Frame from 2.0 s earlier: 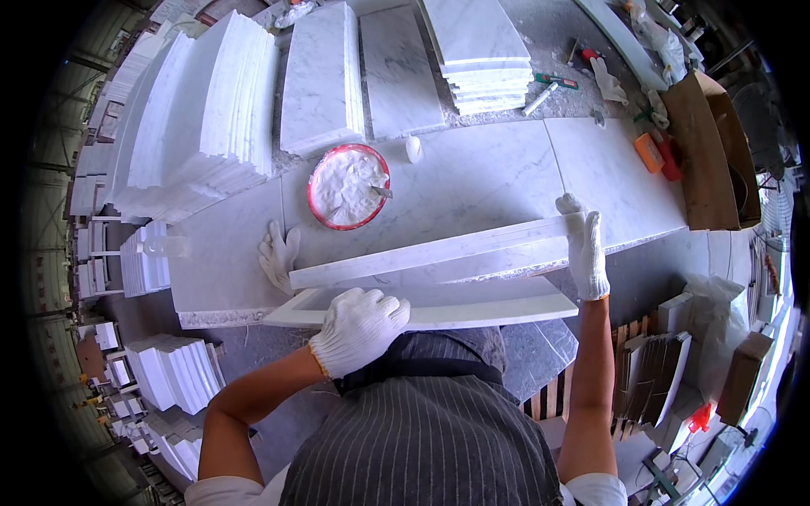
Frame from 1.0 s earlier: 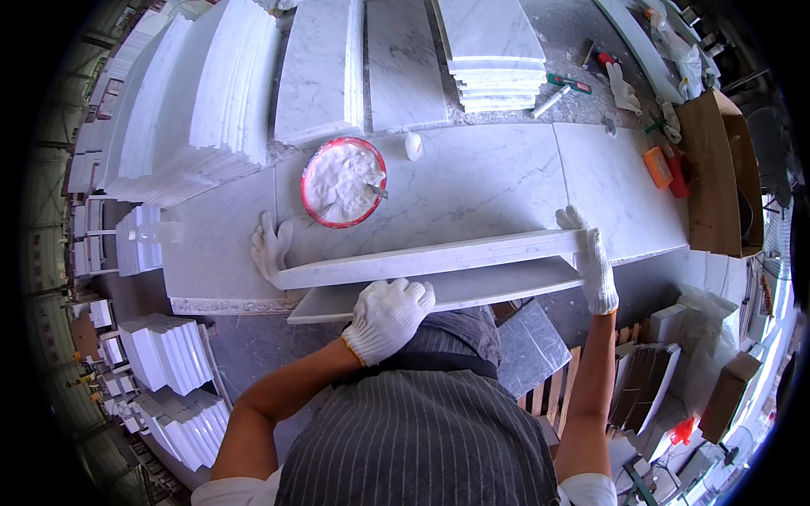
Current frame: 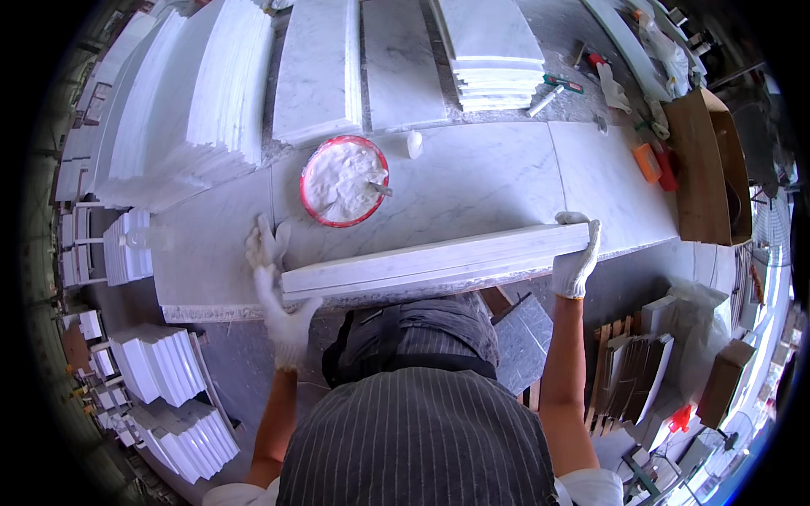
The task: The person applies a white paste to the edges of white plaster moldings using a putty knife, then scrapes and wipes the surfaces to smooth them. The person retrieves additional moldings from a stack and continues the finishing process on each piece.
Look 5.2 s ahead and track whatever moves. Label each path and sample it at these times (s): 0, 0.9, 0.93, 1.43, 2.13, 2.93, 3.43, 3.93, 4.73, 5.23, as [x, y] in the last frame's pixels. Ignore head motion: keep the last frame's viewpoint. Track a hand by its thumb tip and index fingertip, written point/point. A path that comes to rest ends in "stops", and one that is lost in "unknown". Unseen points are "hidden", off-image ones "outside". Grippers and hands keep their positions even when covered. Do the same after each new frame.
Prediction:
bunch of white marble slabs: [437, 259] [437, 263] [437, 262] [441, 264] [435, 252] [440, 234] [440, 228] [437, 229] [436, 225] [455, 233]
left hand: [318, 298]/[276, 268] [331, 277]/[314, 253] [329, 277]/[314, 255] [323, 279]/[314, 262] [315, 256]/[296, 233] [325, 272]/[302, 245] [320, 266]/[303, 240] [319, 268]/[289, 236] [388, 281]/[395, 253] [415, 265]/[439, 241]
right hand: [600, 223]/[570, 219] [588, 219]/[559, 206] [588, 219]/[559, 206] [590, 223]/[565, 220] [592, 206]/[566, 206] [578, 196]/[556, 190] [580, 193]/[566, 182] [584, 195]/[564, 186] [581, 198]/[559, 187] [598, 242]/[587, 218]

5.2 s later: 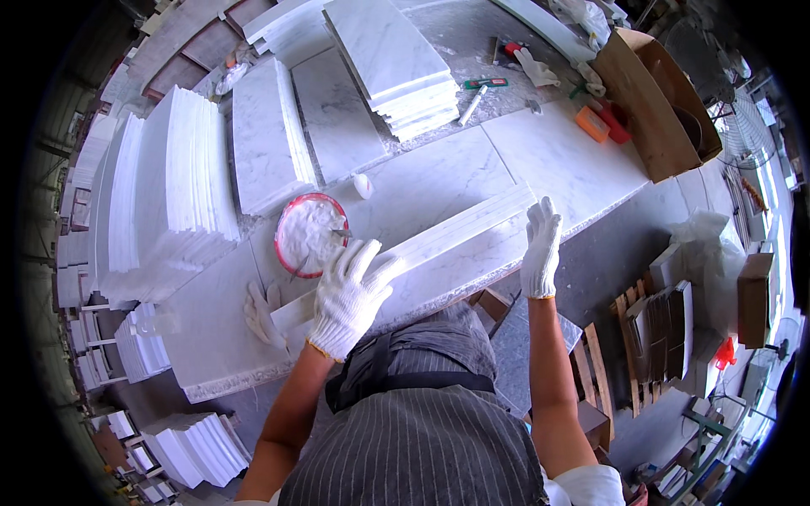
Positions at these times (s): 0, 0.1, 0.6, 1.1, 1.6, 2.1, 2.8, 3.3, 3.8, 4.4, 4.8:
bunch of white marble slabs: [413, 252] [413, 251] [409, 252] [408, 248] [402, 253] [407, 250] [408, 256] [393, 265] [404, 257] [412, 258] [418, 254]
single white marble slab: hidden hidden hidden [413, 269] [410, 273] [420, 280] [432, 295] [442, 322] [532, 371] [617, 182] [580, 117]
left hand: [387, 290]/[398, 262] [386, 290]/[398, 261] [390, 290]/[398, 261] [392, 294]/[399, 258] [398, 300]/[399, 255] [412, 307]/[399, 254] [401, 283]/[396, 251] [404, 276]/[391, 261] [403, 273]/[386, 253] [398, 285]/[382, 267] [392, 283]/[379, 275]
right hand: [558, 215]/[544, 198] [552, 211]/[545, 194] [525, 198]/[534, 183] [532, 203]/[538, 186] [520, 213]/[529, 185] [467, 265]/[466, 256] [452, 296]/[441, 283] [483, 334]/[478, 321] [557, 434]/[562, 424] [640, 218]/[634, 214] [601, 124]/[596, 126]

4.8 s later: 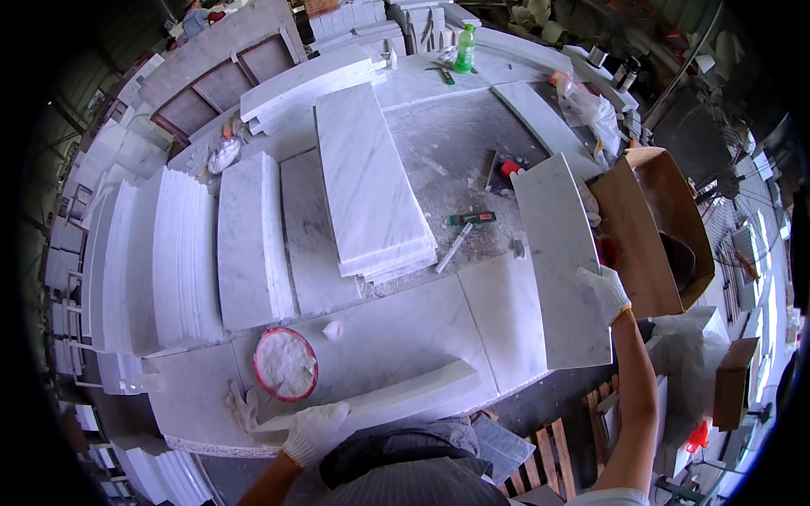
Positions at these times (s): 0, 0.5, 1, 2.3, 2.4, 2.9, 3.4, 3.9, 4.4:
bunch of white marble slabs: [377, 404] [376, 404] [377, 405] [370, 411] [370, 412] [386, 413] [476, 381] [480, 344] [469, 349]
left hand: [352, 426]/[342, 417] [347, 431]/[341, 419] [352, 423]/[345, 417] [294, 435]/[284, 422] [293, 433]/[284, 420] [290, 426]/[284, 407] [441, 325]/[421, 297] [486, 271]/[458, 243] [508, 252]/[490, 237]
right hand: [583, 275]/[578, 273] [577, 268]/[585, 268] [584, 298]/[581, 275] [470, 390]/[472, 363] [467, 390]/[470, 363] [485, 400]/[494, 377] [548, 426]/[545, 425] [525, 416]/[518, 418] [529, 415]/[520, 416]

